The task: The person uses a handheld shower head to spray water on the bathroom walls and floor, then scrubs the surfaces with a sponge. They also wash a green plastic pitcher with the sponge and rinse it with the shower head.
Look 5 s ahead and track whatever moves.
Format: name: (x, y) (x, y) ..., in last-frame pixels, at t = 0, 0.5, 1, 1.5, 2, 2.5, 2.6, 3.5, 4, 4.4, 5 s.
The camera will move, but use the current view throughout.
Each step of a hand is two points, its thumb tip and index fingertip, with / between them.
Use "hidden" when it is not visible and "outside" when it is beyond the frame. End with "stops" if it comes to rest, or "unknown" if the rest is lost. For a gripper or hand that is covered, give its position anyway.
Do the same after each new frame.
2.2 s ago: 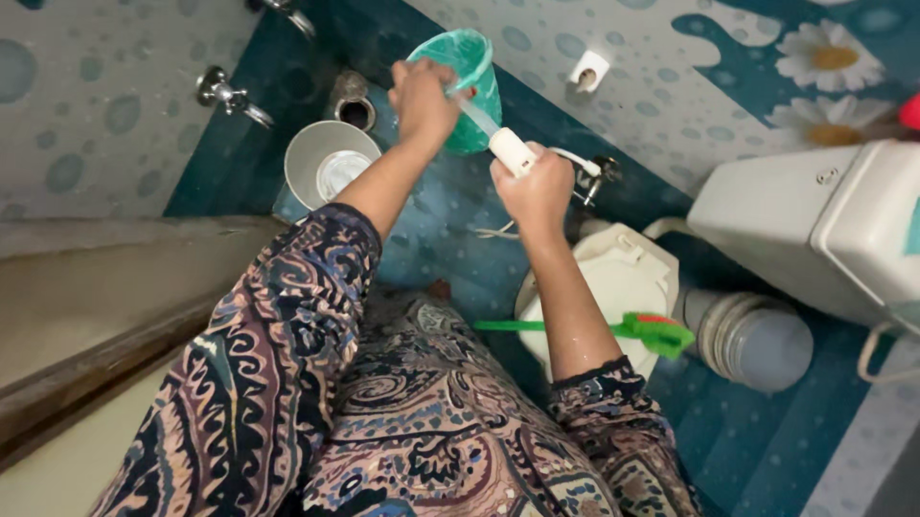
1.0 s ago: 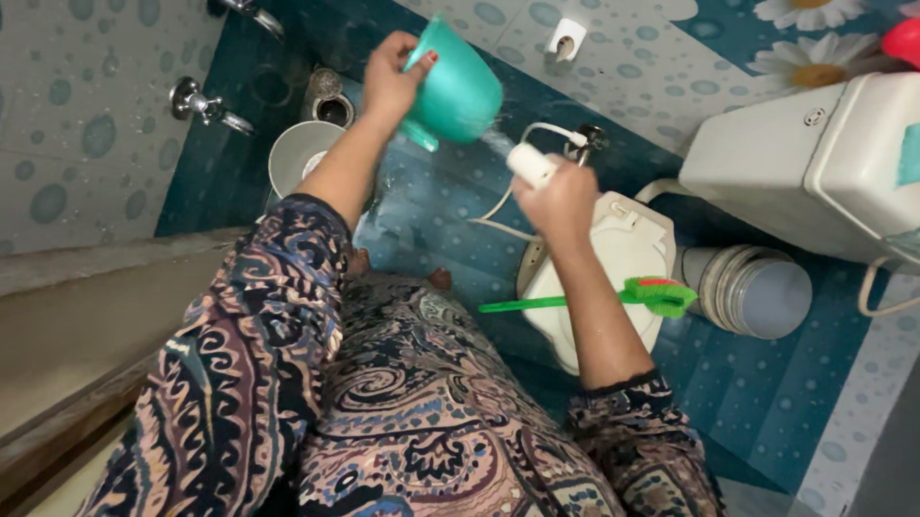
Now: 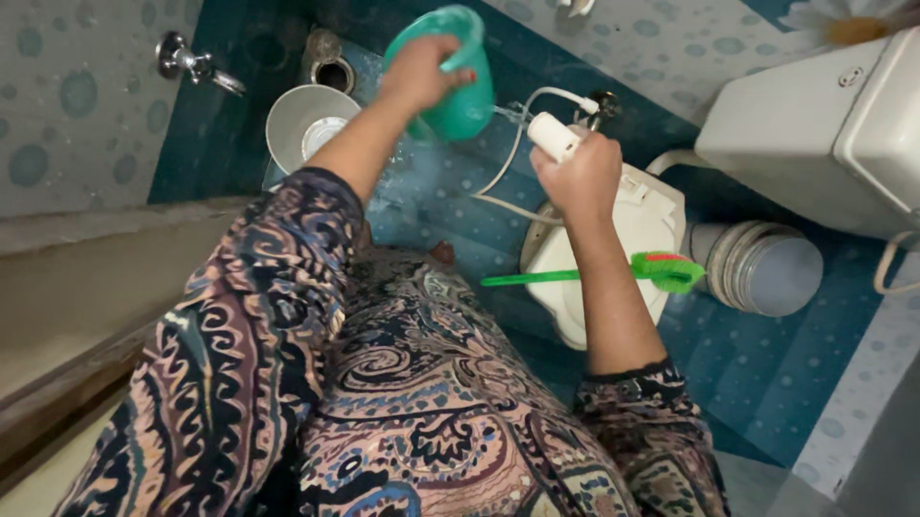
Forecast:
green plastic pitcher: (448, 78) (477, 97) (460, 90) (480, 102) (474, 107) (472, 108) (478, 110) (469, 92) (471, 92) (505, 130) (481, 56)
white handheld shower head: (553, 138) (514, 131) (537, 145) (514, 119) (510, 116) (530, 123) (528, 131) (539, 161) (539, 164) (563, 171) (590, 194)
left hand: (468, 81)/(458, 65) (450, 144)/(449, 149) (440, 142)/(436, 144) (450, 150)/(447, 154) (463, 159)/(455, 161) (460, 156)/(454, 155) (459, 157)/(454, 156) (455, 148)/(454, 150) (469, 148)/(470, 149) (483, 109)/(481, 94) (430, 20)/(446, 19)
right hand: (538, 147)/(552, 147) (511, 144)/(529, 136) (527, 160)/(553, 156) (501, 133)/(517, 120) (502, 129)/(523, 122) (516, 134)/(538, 126) (517, 142)/(540, 141) (530, 171)/(553, 172) (530, 175)/(553, 177) (546, 181)/(562, 175) (573, 202)/(597, 200)

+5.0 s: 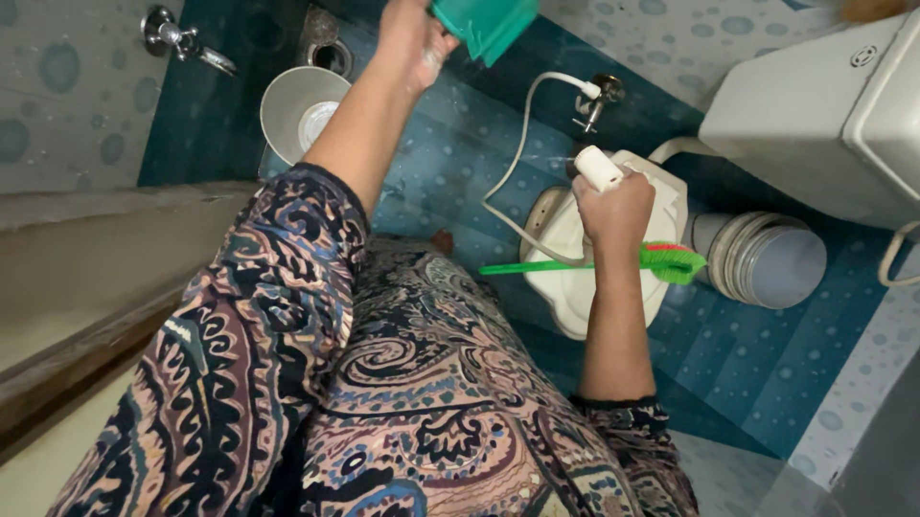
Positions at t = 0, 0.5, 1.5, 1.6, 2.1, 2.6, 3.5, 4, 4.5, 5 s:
green plastic pitcher: (486, 20) (451, 60) (434, 66) (430, 70) (427, 77) (420, 65) (484, 86) (473, 69) (486, 120) (484, 63)
white handheld shower head: (598, 169) (584, 159) (530, 144) (543, 140) (588, 131) (525, 161) (559, 126) (519, 163) (618, 162) (618, 172)
left hand: outside (435, 31)/(442, 38) (443, 46)/(443, 33) (442, 49)/(438, 34) (434, 61)/(430, 60) (436, 53)/(421, 36) (450, 135)/(450, 136) (458, 127)/(457, 128) (456, 89)/(462, 72) (423, 40)/(436, 33)
right hand: (580, 178)/(605, 176) (564, 169)/(586, 159) (511, 154)/(530, 147) (523, 147)/(541, 141) (571, 139)/(589, 133) (507, 169)/(525, 161) (544, 139)/(567, 132) (511, 174)/(535, 163) (598, 170)/(603, 169) (599, 176)/(620, 176)

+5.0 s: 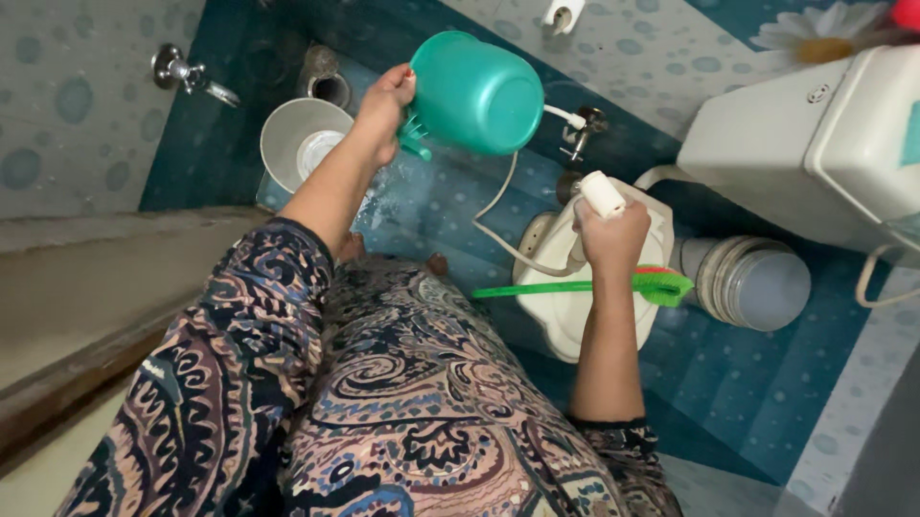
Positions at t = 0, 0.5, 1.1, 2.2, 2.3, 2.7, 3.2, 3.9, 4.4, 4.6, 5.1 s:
green plastic pitcher: (474, 95) (473, 54) (498, 77) (521, 110) (530, 148) (507, 235) (501, 246) (521, 225) (532, 239) (523, 229) (497, 253)
white handheld shower head: (602, 195) (623, 206) (613, 210) (594, 159) (596, 156) (586, 172) (575, 161) (563, 134) (564, 163) (562, 155) (561, 192)
left hand: (416, 74)/(429, 68) (409, 64)/(420, 58) (462, 64)/(472, 61) (549, 196)/(545, 163) (533, 195)/(524, 171) (548, 217)/(497, 206) (537, 191)/(486, 220) (542, 174)/(495, 215) (544, 168)/(524, 213) (551, 167)/(512, 206) (549, 209)/(491, 239)
right hand: (585, 199)/(605, 200) (605, 209)/(607, 204) (598, 210)/(607, 206) (586, 157)/(597, 131) (615, 153)/(604, 129) (615, 130)/(594, 125) (661, 157)/(611, 123) (573, 161)/(565, 140) (571, 162)/(555, 152) (563, 166)/(550, 153) (583, 117)/(577, 115)

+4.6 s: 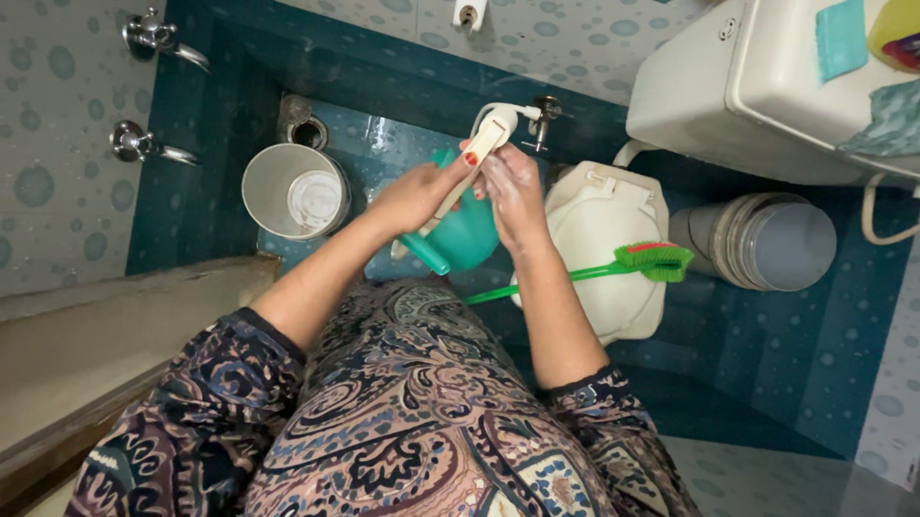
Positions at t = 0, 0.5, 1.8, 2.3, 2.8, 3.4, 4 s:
green plastic pitcher: (460, 227) (438, 256) (438, 241) (428, 230) (434, 232) (444, 184) (415, 132)
white handheld shower head: (480, 146) (488, 182) (480, 170) (465, 146) (472, 148) (458, 106) (527, 74)
left hand: (464, 161)/(451, 206) (475, 203)/(435, 243) (466, 190)/(434, 229) (461, 161)/(435, 205) (462, 165)/(433, 211) (453, 121)/(442, 165) (410, 137)/(415, 110)
right hand: (484, 157)/(468, 147) (529, 100)/(522, 100) (510, 111)/(511, 119) (502, 90)/(487, 105) (492, 102)/(498, 107) (506, 77)/(504, 62) (507, 96)/(515, 73)

